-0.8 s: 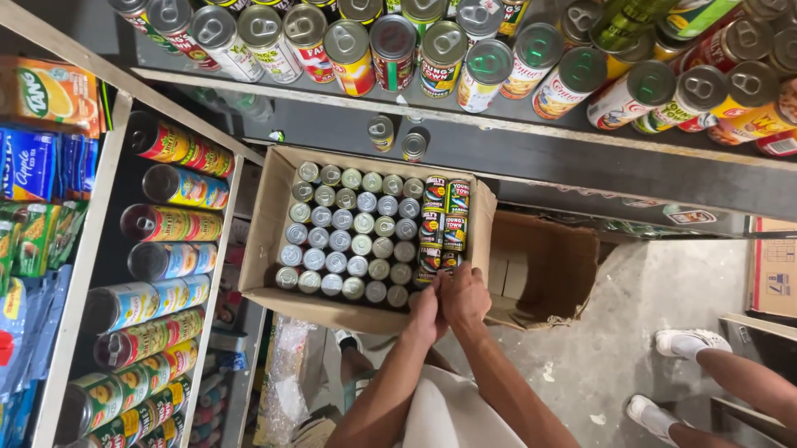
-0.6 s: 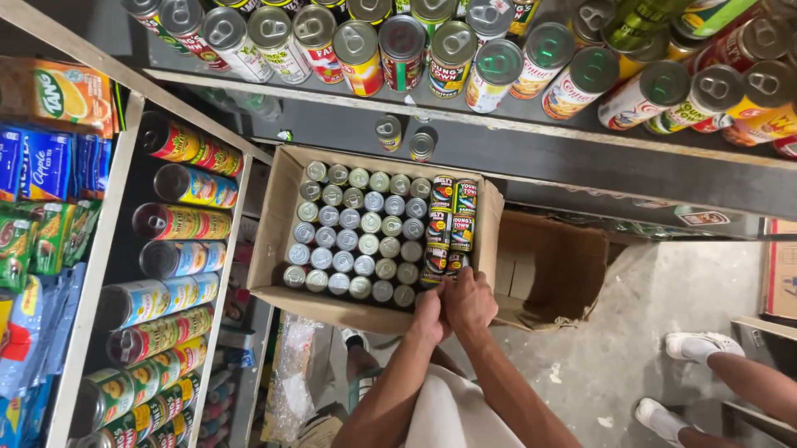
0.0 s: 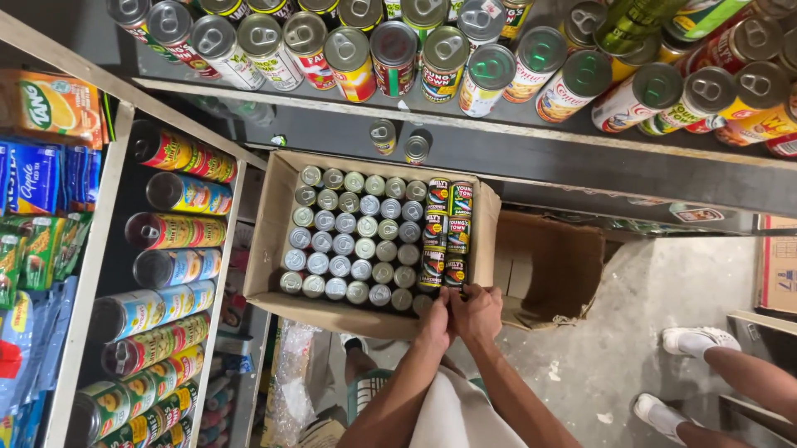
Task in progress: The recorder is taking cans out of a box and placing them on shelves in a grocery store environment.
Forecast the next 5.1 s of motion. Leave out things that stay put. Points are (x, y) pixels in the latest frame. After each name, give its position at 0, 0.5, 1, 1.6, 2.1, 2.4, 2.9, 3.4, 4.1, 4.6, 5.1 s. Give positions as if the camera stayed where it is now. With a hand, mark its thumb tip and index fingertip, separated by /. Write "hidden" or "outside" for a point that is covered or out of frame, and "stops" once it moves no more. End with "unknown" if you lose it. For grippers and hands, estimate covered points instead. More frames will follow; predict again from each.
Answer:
left hand: (444, 288)/(457, 287) (446, 288)/(454, 290) (446, 282)/(457, 283) (449, 282)/(447, 282) (430, 242)/(411, 257) (441, 259)/(425, 215) (455, 257)/(429, 216) (436, 222)/(418, 201) (415, 234)/(411, 196) (332, 243)/(329, 249) (344, 230)/(338, 217)
right hand: (452, 290)/(466, 286) (455, 290)/(465, 290) (453, 280)/(463, 285) (458, 284)/(464, 286) (477, 253)/(490, 232) (476, 252)/(488, 232) (475, 255)/(492, 235) (487, 242)/(495, 229) (464, 234)/(410, 230) (407, 255)/(387, 248) (451, 232)/(440, 225)

